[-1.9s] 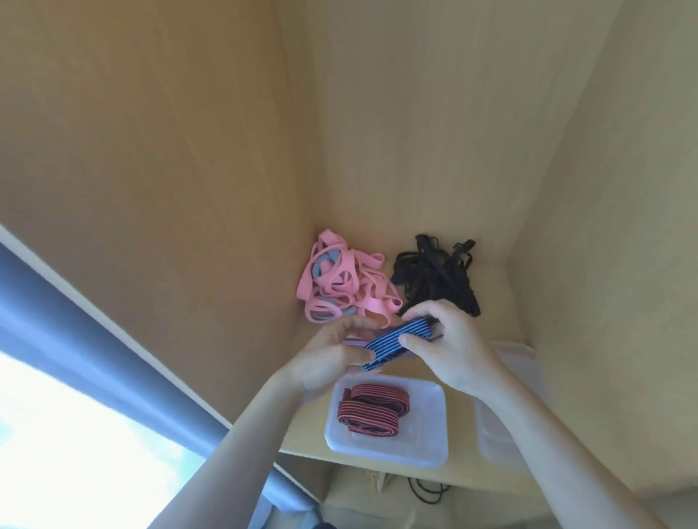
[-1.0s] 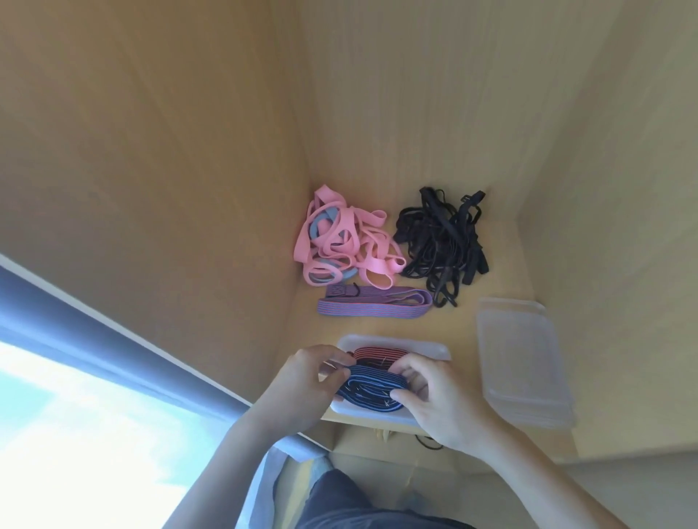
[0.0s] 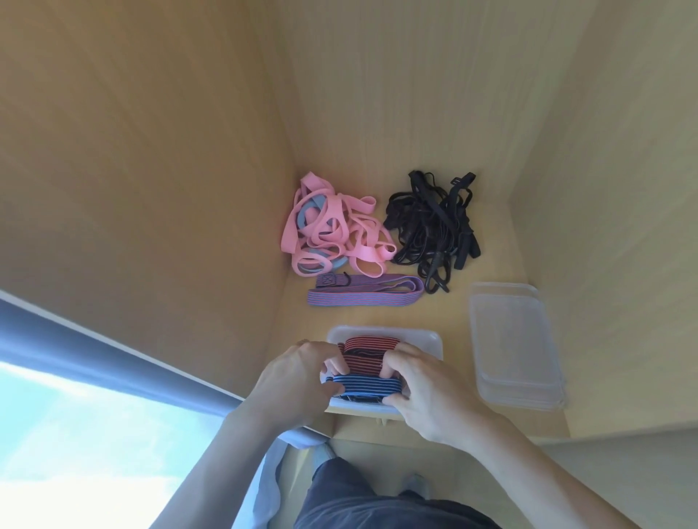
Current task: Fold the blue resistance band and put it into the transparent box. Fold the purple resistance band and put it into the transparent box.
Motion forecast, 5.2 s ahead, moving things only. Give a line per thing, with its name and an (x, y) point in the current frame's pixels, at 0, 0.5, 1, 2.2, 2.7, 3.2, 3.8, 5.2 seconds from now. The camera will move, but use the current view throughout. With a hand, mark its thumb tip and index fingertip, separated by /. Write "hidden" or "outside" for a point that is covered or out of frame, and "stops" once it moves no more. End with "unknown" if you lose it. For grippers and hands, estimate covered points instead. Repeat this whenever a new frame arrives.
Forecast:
blue striped resistance band: (364, 387) (368, 386) (371, 382) (376, 400) (376, 400) (376, 400) hidden hidden
purple striped resistance band: (365, 290) (365, 290) (365, 290) (359, 291) (353, 300) (362, 255) (409, 161) (407, 122)
left hand: (342, 380)/(344, 372) (350, 381)/(355, 363) (355, 378)/(358, 341) (334, 333)/(335, 325) (322, 334)/(324, 330) (321, 314)/(327, 310) (346, 216)/(408, 253) (423, 26)/(448, 44)
right hand: (384, 394)/(390, 383) (388, 392)/(390, 377) (390, 386)/(398, 380) (395, 296)/(399, 273) (399, 303)/(393, 276) (389, 263)/(407, 270) (415, 185)/(395, 205) (482, 20)/(472, 19)

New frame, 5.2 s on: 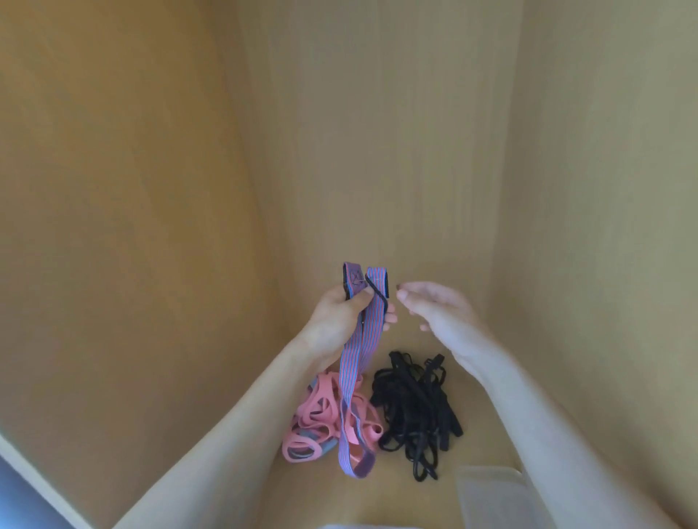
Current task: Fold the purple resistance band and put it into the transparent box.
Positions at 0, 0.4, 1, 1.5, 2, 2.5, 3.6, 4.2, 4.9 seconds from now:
purple striped resistance band: (361, 344) (383, 333) (395, 312) (387, 315) (386, 312) (392, 321) (370, 332) (389, 320) (401, 326)
left hand: (369, 290)/(384, 298) (375, 273)/(404, 282) (397, 266)/(401, 274) (389, 265)/(399, 264) (377, 274)/(372, 264) (389, 285)/(385, 270) (372, 308)/(375, 304) (385, 287)/(386, 292) (389, 299)/(404, 289)
right hand: (398, 293)/(394, 289) (396, 268)/(395, 272) (402, 256)/(398, 254) (397, 255)/(403, 252) (393, 259)/(405, 262) (398, 266)/(404, 269) (403, 306)/(398, 312) (403, 297)/(390, 298) (403, 302)/(406, 297)

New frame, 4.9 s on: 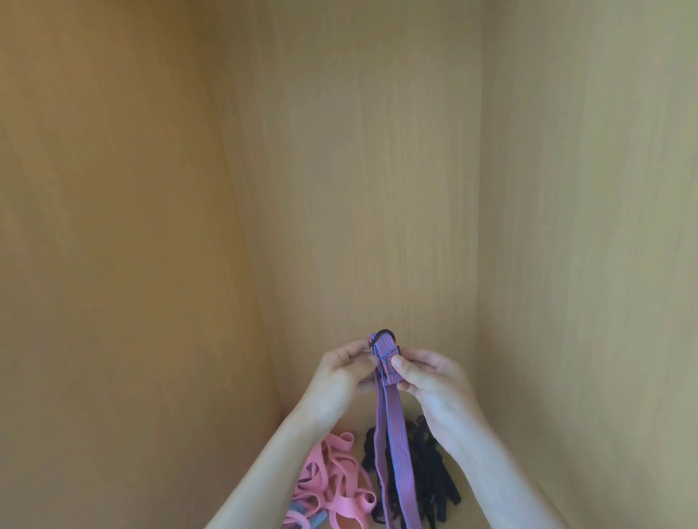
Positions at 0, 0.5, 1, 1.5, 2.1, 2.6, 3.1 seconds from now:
purple striped resistance band: (388, 387) (380, 374) (379, 386) (372, 382) (361, 395) (359, 404) (354, 415)
left hand: (376, 359)/(391, 348) (386, 362)/(399, 336) (388, 386)/(395, 383) (383, 394)/(385, 389) (379, 402)/(372, 355) (365, 433)/(381, 366) (348, 439)/(388, 389)
right hand: (390, 362)/(392, 357) (384, 357)/(394, 334) (384, 361)/(384, 346) (378, 361)/(377, 336) (382, 397)/(358, 373) (374, 365)/(364, 351) (368, 375)/(352, 375)

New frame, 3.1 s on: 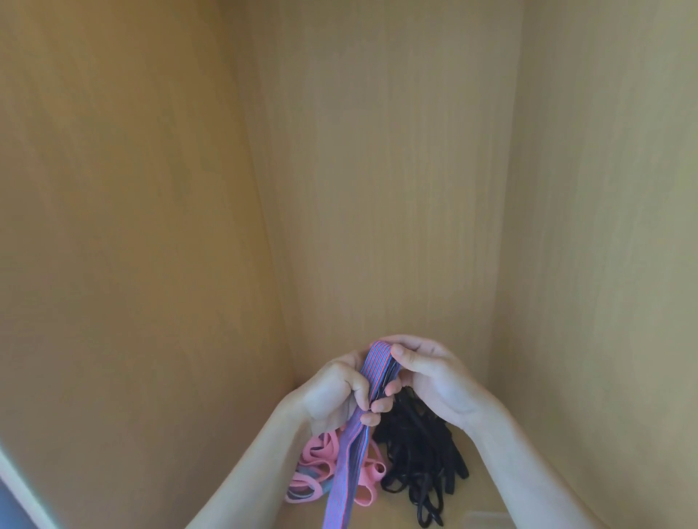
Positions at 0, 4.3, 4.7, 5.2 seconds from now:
purple striped resistance band: (372, 387) outside outside outside
left hand: (366, 410)/(407, 364) (384, 507)/(401, 514) outside outside
right hand: (388, 349)/(371, 348) outside/(402, 527) outside outside

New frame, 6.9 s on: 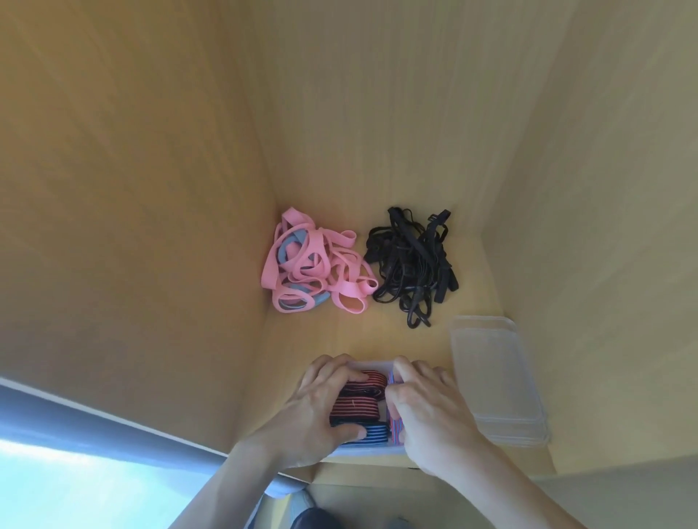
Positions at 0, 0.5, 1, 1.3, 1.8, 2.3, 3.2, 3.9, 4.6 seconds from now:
purple striped resistance band: (395, 410) (391, 391) stops
transparent plastic lid: (498, 380) (498, 380) (498, 380) (496, 369) (497, 342) (383, 343) (360, 390) (360, 393) (359, 400)
left hand: (363, 429)/(368, 375) (359, 402)/(362, 348) (382, 398)/(371, 355) (380, 395)/(370, 356) (374, 372)/(375, 333) (330, 334)/(326, 339) (315, 381)/(308, 351) (350, 383)/(346, 343) (324, 378)/(333, 343)
right hand: (403, 421)/(391, 407) (410, 388)/(409, 387) (453, 402)/(471, 406) (454, 395)/(472, 410) (491, 376)/(502, 381) (442, 351)/(449, 346) (398, 348)/(394, 345) (404, 350)/(383, 351) (343, 450)/(344, 354)

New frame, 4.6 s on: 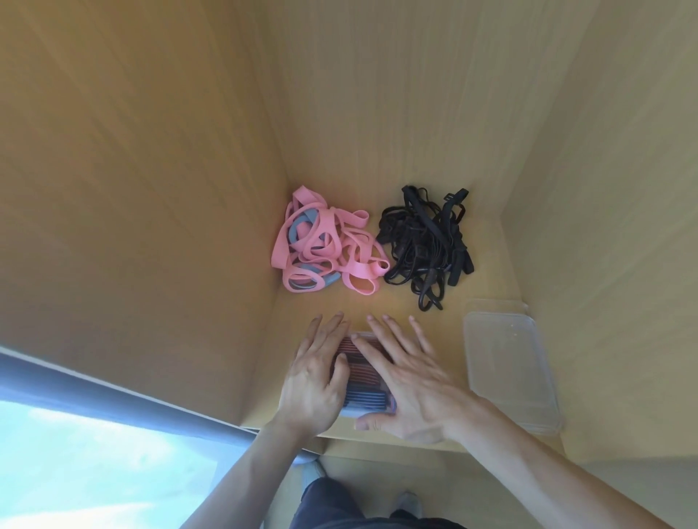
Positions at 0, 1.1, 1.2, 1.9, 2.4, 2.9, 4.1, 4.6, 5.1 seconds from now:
blue striped resistance band: (365, 398) (345, 383) (341, 382) (344, 356) (343, 367) (349, 379) (343, 371) (345, 354) (344, 314)
transparent plastic box: (370, 376) (365, 362) (365, 362) (370, 353) (369, 357) (372, 358) (371, 350) (373, 340) (361, 306)
transparent plastic lid: (370, 373) (365, 359) (365, 357) (371, 346) (370, 351) (373, 353) (372, 344) (374, 332) (361, 300)
left hand: (336, 353)/(346, 319) (315, 356)/(320, 325) (315, 360)/(319, 329) (342, 358)/(328, 323) (337, 368)/(328, 342) (338, 381)/(326, 348) (332, 376)/(325, 341) (343, 351)/(330, 314) (331, 307)/(323, 275)
right hand: (354, 420)/(356, 330) (350, 403)/(360, 326) (349, 399)/(359, 324) (361, 370)/(378, 315) (357, 376)/(375, 317) (352, 392)/(375, 309) (345, 378)/(361, 311) unknown

